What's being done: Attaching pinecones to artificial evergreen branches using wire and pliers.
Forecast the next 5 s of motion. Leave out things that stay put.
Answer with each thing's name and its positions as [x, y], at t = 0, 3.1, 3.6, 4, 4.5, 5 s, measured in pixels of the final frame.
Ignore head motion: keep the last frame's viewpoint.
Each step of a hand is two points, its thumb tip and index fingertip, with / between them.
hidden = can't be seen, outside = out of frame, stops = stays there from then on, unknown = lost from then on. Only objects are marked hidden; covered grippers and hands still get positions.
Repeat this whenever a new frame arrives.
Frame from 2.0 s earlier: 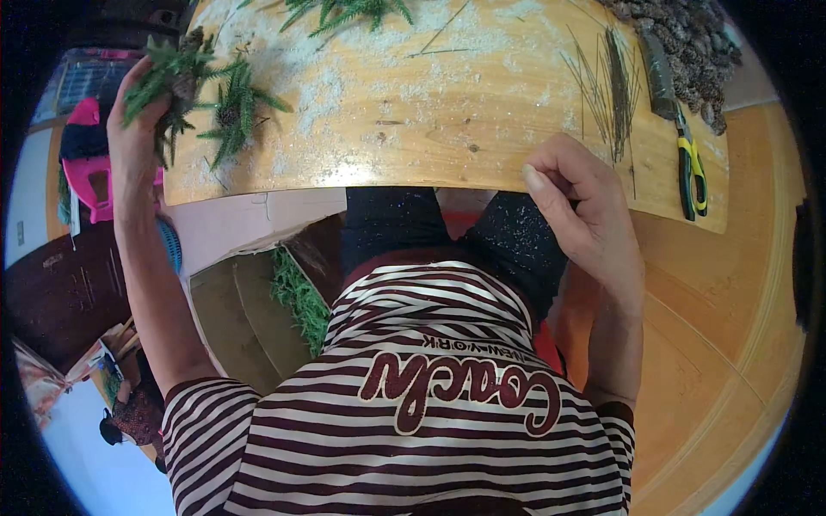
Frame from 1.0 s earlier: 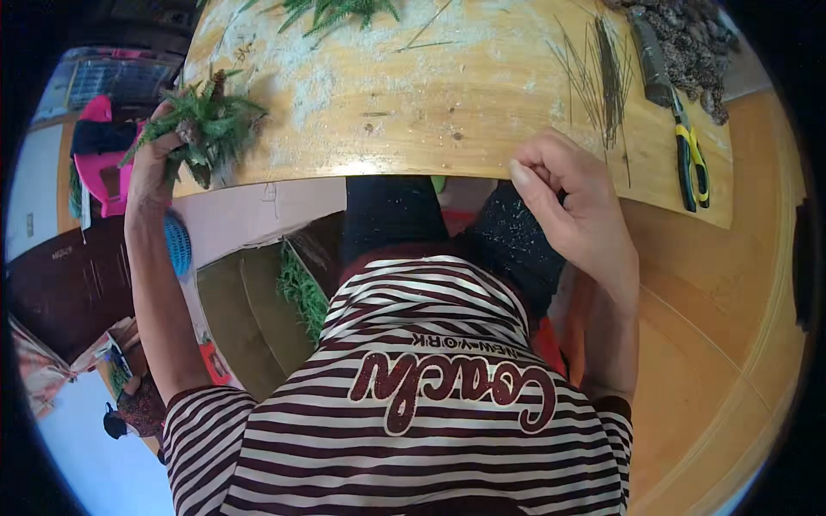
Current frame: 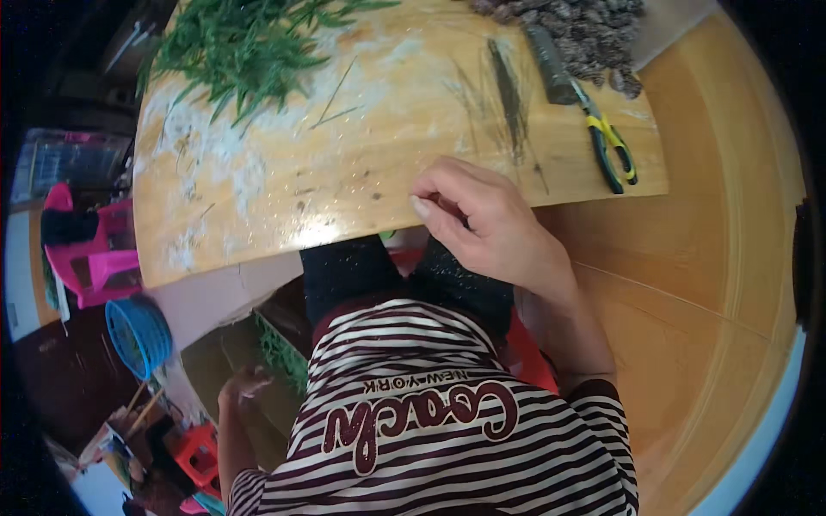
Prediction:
right hand: [420, 205]/[424, 199] [570, 85]/[573, 88] [566, 84]/[568, 87] [504, 81]/[526, 90] [413, 104]/[448, 107] [471, 98]/[498, 106]

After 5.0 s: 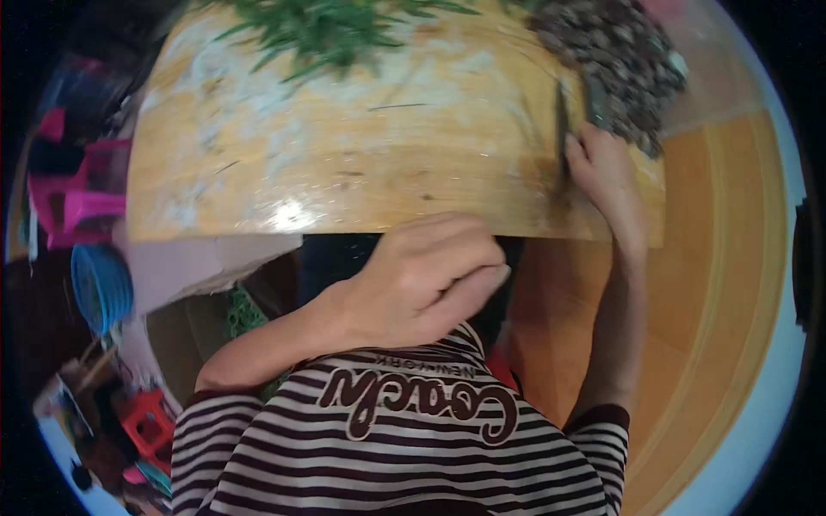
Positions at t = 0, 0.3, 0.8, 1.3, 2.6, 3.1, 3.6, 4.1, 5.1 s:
thin brown wire: hidden hidden hidden hidden hidden [643, 147] [582, 140] [599, 109] [608, 144]
left hand: [491, 273]/[492, 270] [539, 232]/[538, 234] [569, 141]/[554, 145] [596, 85]/[589, 99] [569, 52]/[558, 52] [600, 62]/[590, 59] outside outside [551, 2]/outside
right hand: [570, 138]/[585, 150] [589, 136]/[599, 151] [597, 134]/[605, 150] [604, 128]/[616, 147] [626, 155]/[621, 161] [649, 172]/[643, 175] [606, 151]/[600, 147] [619, 161]/[615, 152] [614, 183]/[614, 174]

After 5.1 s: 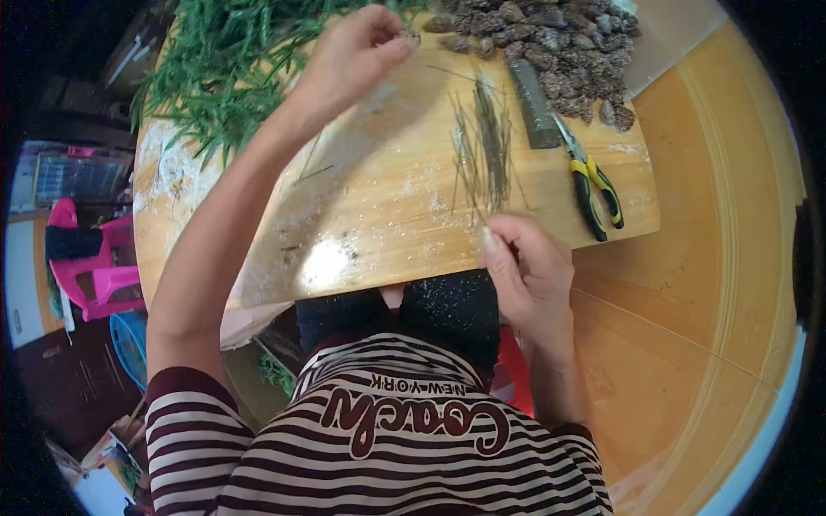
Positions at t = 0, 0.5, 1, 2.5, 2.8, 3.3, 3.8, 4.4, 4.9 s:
thin brown wire: [474, 201] [346, 232] [339, 238] [342, 256] [343, 255] [351, 259] [363, 279] [361, 283] [364, 287]
small brown pinecone: [409, 37] [332, 226] [334, 239] [340, 260] [343, 265] [344, 259] [336, 260] [331, 261] [340, 269]
left hand: [405, 49]/[401, 41] [335, 244]/[334, 211] [338, 255]/[332, 229] [343, 270]/[330, 256] [346, 273]/[334, 264] [350, 273]/[339, 255] [333, 270]/[334, 250] [327, 272]/[329, 253] [332, 279]/[339, 260]
right hand: [486, 240]/[483, 232] [374, 264]/[368, 259] [366, 267]/[359, 266] [361, 282]/[360, 281] [359, 285]/[358, 282] [369, 282]/[369, 266] [386, 302]/[380, 302] [383, 308]/[378, 307] [386, 310]/[379, 310]

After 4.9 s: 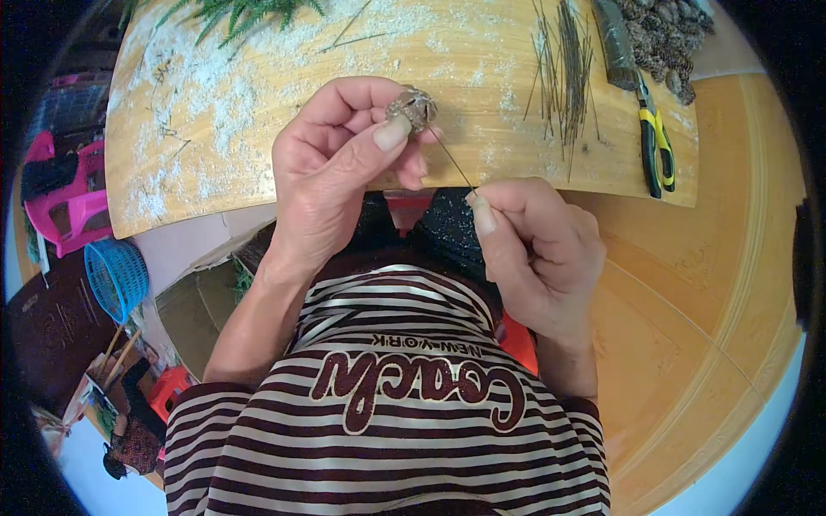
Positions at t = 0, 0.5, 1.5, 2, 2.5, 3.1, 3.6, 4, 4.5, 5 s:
thin brown wire: [450, 155] [448, 161] [457, 169] [456, 163] [448, 156] [448, 135] [443, 137] [437, 138] [446, 147] [485, 178]
small brown pinecone: [412, 111] [405, 111] [433, 142] [443, 152] [445, 154] [452, 147] [446, 136] [437, 141] [438, 153] [469, 195]
left hand: [393, 124]/[408, 97] [385, 122]/[404, 96] [420, 153]/[415, 113] [425, 170]/[427, 128] [426, 153]/[431, 107] [434, 119]/[450, 122] [420, 118]/[444, 111] [416, 111]/[440, 112] [419, 121]/[448, 127] [491, 212]/[486, 175]
right hand: [485, 207]/[477, 204] [485, 214]/[478, 207] [480, 205]/[471, 201] [474, 187]/[472, 176] [469, 189]/[466, 185] [479, 180]/[479, 183] [455, 181]/[454, 178] [453, 178]/[450, 171] [472, 188]/[468, 185] [513, 222]/[512, 221]

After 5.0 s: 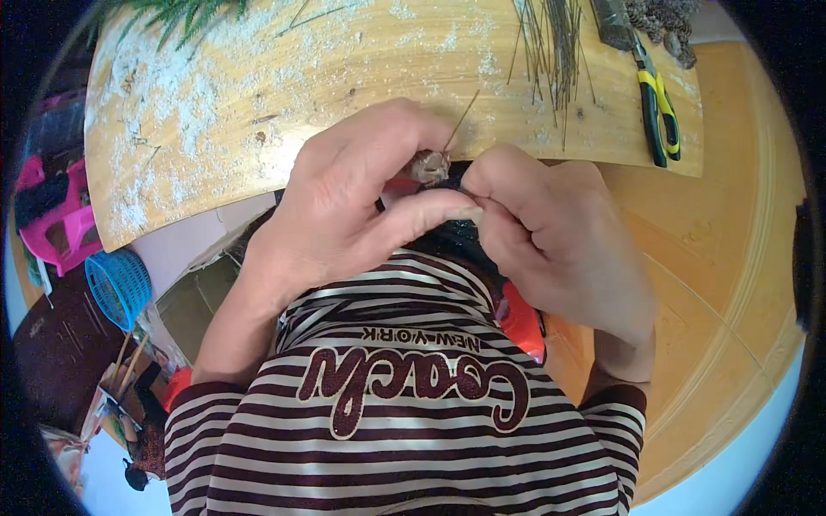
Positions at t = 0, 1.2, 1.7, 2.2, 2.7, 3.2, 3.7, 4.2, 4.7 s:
thin brown wire: [449, 144] [386, 138] [356, 180] [400, 176] [379, 151] [383, 191] [369, 193] [372, 183] [396, 178]
small brown pinecone: [429, 168] [378, 201] [350, 220] [388, 213] [362, 189] [368, 200] [363, 204] [344, 209] [376, 196]
left hand: [460, 188]/[450, 140] [373, 228]/[411, 169] [321, 216]/[368, 182] [393, 234]/[406, 171] [372, 216]/[376, 164] [386, 223]/[380, 174] [376, 219]/[366, 176] [338, 219]/[380, 187] [364, 195]/[411, 178]
right hand: [493, 199]/[490, 199] [407, 129]/[386, 108] [394, 135]/[404, 157] [418, 142]/[437, 167] [409, 210]/[409, 188] [378, 212]/[389, 194] [363, 206]/[373, 189] [379, 200]/[391, 181] [393, 196]/[397, 183]

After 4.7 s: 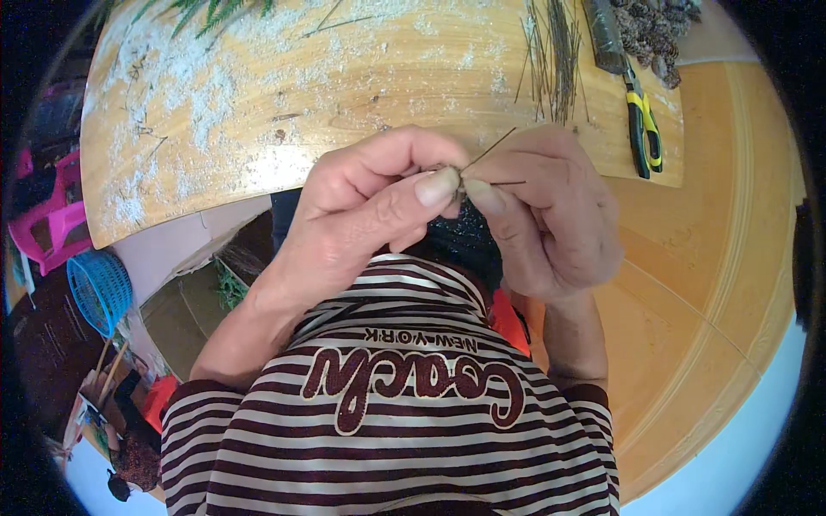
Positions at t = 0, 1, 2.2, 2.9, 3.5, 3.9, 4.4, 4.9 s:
thin brown wire: [470, 170] [445, 295] [509, 219] [519, 185] [516, 95] [606, 71] [368, 198] [260, 225]
small brown pinecone: [448, 184] [410, 277] [459, 228] [471, 222] [456, 155] [537, 110] [386, 234] [313, 299]
left hand: [443, 181]/[474, 173] [411, 300]/[461, 281] [468, 259]/[485, 226] [473, 237]/[481, 208] [460, 181]/[464, 119] [407, 219]/[439, 78] [272, 176]/[300, 160] [152, 211]/[173, 202]
right hand: [466, 185]/[477, 173] [490, 287]/[489, 269] [501, 239]/[519, 228] [514, 204]/[551, 218] [512, 216]/[493, 187] [518, 136]/[512, 44] [377, 247]/[337, 197] [306, 318]/[306, 304]

